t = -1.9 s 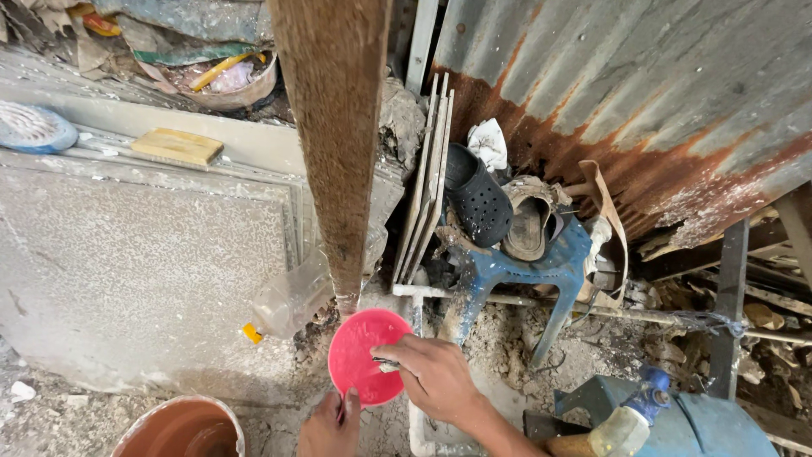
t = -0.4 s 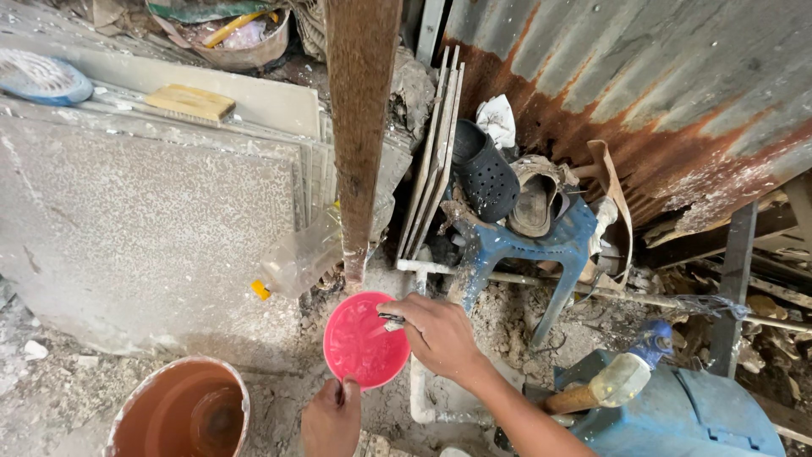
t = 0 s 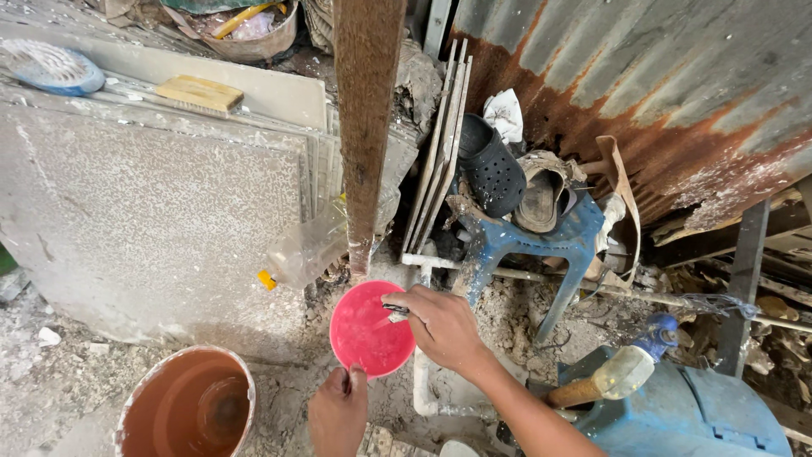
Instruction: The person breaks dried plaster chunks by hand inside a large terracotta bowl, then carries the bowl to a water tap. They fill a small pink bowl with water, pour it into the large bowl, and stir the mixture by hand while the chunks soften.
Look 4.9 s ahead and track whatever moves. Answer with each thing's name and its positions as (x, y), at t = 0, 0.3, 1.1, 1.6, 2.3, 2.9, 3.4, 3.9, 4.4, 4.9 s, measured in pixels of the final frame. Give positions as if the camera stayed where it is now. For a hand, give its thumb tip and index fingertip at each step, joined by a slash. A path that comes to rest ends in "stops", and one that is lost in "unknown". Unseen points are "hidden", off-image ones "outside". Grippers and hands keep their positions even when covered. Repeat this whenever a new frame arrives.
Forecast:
pink plastic water dipper: (373, 329) (372, 330) (371, 332) (371, 333) (373, 334) (375, 330) (373, 331) (353, 335) (250, 381) outside
black tap lever: (396, 308) (395, 307) (395, 307) (396, 307) (394, 307) (393, 306) (394, 309) (412, 318) stops
left hand: (358, 366)/(351, 391) (357, 368)/(351, 393) (355, 370)/(350, 396) (354, 374)/(352, 401) (356, 373)/(352, 398) (359, 364)/(352, 394) (357, 368)/(352, 397) (336, 374)/(335, 395) (245, 427)/(262, 446) outside
right hand: (415, 314)/(391, 300) (416, 312)/(391, 300) (415, 312)/(391, 297) (416, 309)/(392, 298) (415, 310)/(390, 297) (416, 309)/(390, 296) (421, 304)/(395, 300) (444, 317)/(431, 325) (339, 349)/(340, 369) (259, 406)/(257, 406)

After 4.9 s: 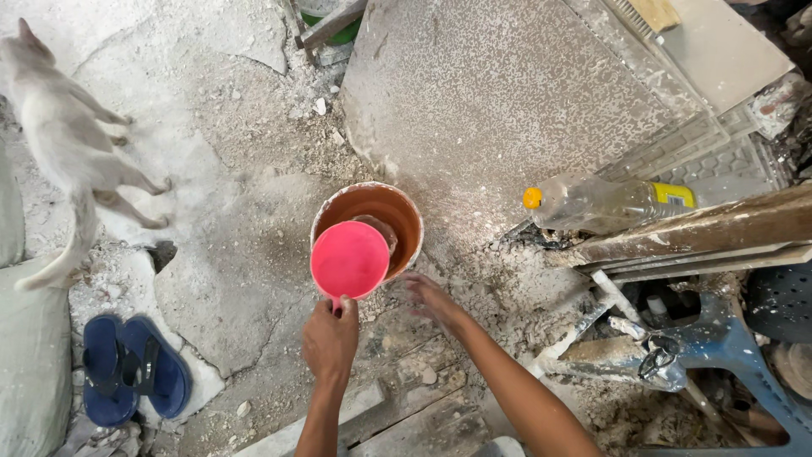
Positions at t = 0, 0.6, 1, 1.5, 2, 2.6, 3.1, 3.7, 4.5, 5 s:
pink plastic water dipper: (349, 260) (306, 268) (294, 249) (323, 241) (520, 290) (558, 318) (550, 309) (543, 304) (540, 297) (540, 298)
black tap lever: (650, 363) (650, 363) (650, 363) (650, 363) (650, 363) (645, 313) (641, 307) (636, 304) (633, 299) (631, 298)
left hand: (346, 297)/(338, 310) (314, 299)/(301, 312) (313, 286)/(299, 291) (336, 288)/(325, 281) (489, 319)/(481, 316) (532, 352)/(520, 347) (527, 343)/(513, 342) (518, 339)/(507, 337) (512, 328)/(501, 333) (509, 327)/(497, 336)
right hand: (410, 279)/(402, 276) (408, 280)/(398, 275) (430, 289)/(419, 281) (470, 307)/(460, 296) (685, 394)/(692, 362) (637, 304)/(638, 296) (656, 314)/(647, 289) (652, 315)/(641, 292) (646, 313)/(632, 287) (646, 312)/(633, 287)

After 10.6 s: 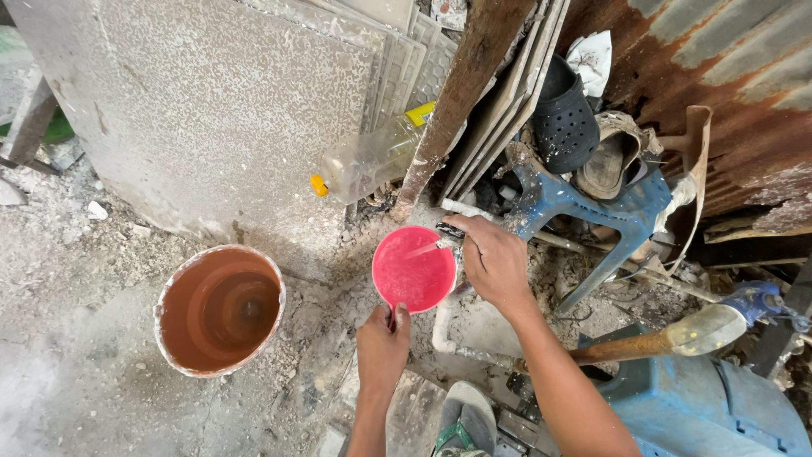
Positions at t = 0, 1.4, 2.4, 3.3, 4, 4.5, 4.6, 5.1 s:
pink plastic water dipper: (414, 269) (410, 266) (411, 265) (409, 263) (314, 279) (191, 348) (182, 357) (123, 370)
black tap lever: (450, 230) (448, 229) (451, 231) (465, 241) (480, 239) stops
left hand: (402, 306)/(398, 327) (397, 301)/(392, 324) (397, 300)/(393, 320) (394, 299)/(391, 321) (305, 322)/(312, 341) (210, 384)/(211, 400) (203, 389)/(203, 407) (174, 388)/(165, 400)
right hand: (471, 235)/(451, 219) (468, 232)/(448, 217) (473, 231)/(448, 220) (475, 245)/(461, 263) (416, 294)/(412, 312) (286, 337)/(274, 328) (280, 335)/(272, 324) (327, 304)/(323, 298)

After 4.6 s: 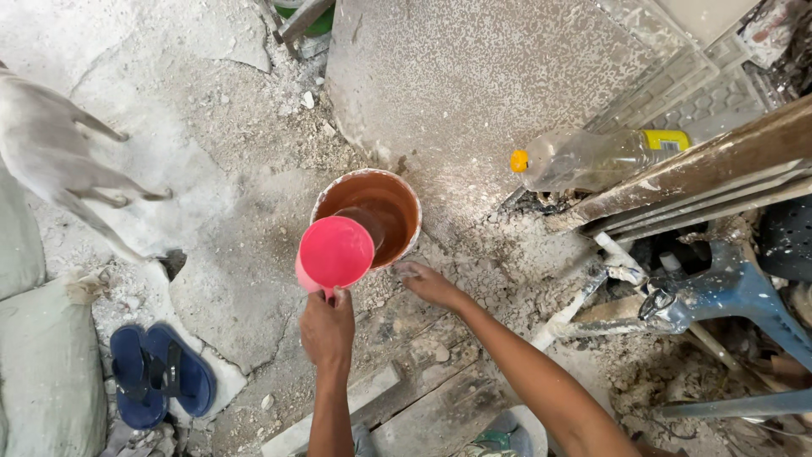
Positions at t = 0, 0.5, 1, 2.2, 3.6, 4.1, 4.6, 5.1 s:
pink plastic water dipper: (335, 254) (294, 239) (338, 231) (565, 278) (548, 272) (547, 271) (433, 227) (337, 227)
black tap lever: (648, 306) (648, 306) (648, 306) (633, 273) (624, 264) (633, 293) (640, 292) (655, 303)
left hand: (338, 287)/(329, 300) (317, 273)/(306, 278) (354, 278)/(346, 266) (538, 318)/(528, 319) (522, 303)/(510, 314) (521, 304)/(509, 314) (430, 271)/(418, 272) (351, 274)/(345, 262)
right hand: (400, 280)/(395, 266) (450, 276)/(446, 269) (501, 306)/(491, 289) (632, 263)/(640, 248) (656, 272)/(646, 253) (666, 304)/(643, 306) (667, 289)/(644, 292) (671, 286)/(649, 286)

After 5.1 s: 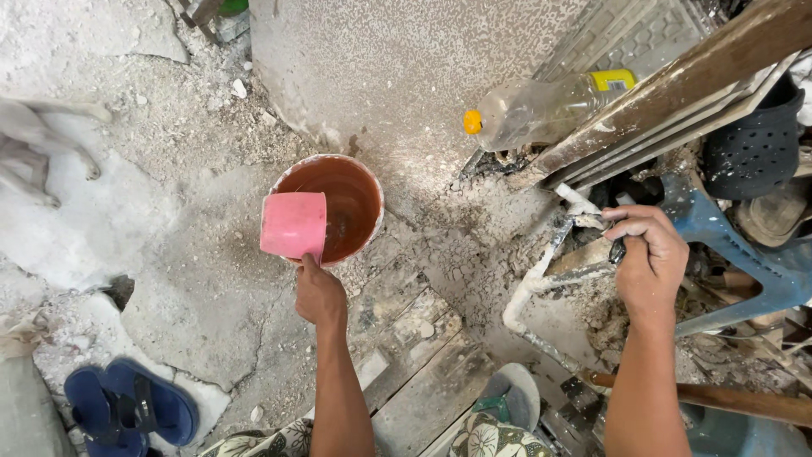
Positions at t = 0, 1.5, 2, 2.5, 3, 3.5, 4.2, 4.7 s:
pink plastic water dipper: (294, 225) (542, 230) (518, 228) (506, 232) stops
black tap lever: (618, 248) (596, 209) (595, 207) stops
left hand: (319, 271)/(311, 260) (522, 273)/(511, 275) (493, 263)/(488, 273) (484, 260)/(475, 272) stops
right hand: (632, 231)/(613, 234) (609, 206)/(605, 205) (620, 215)/(602, 198) (619, 215)/(602, 196) (615, 214)/(597, 197) stops

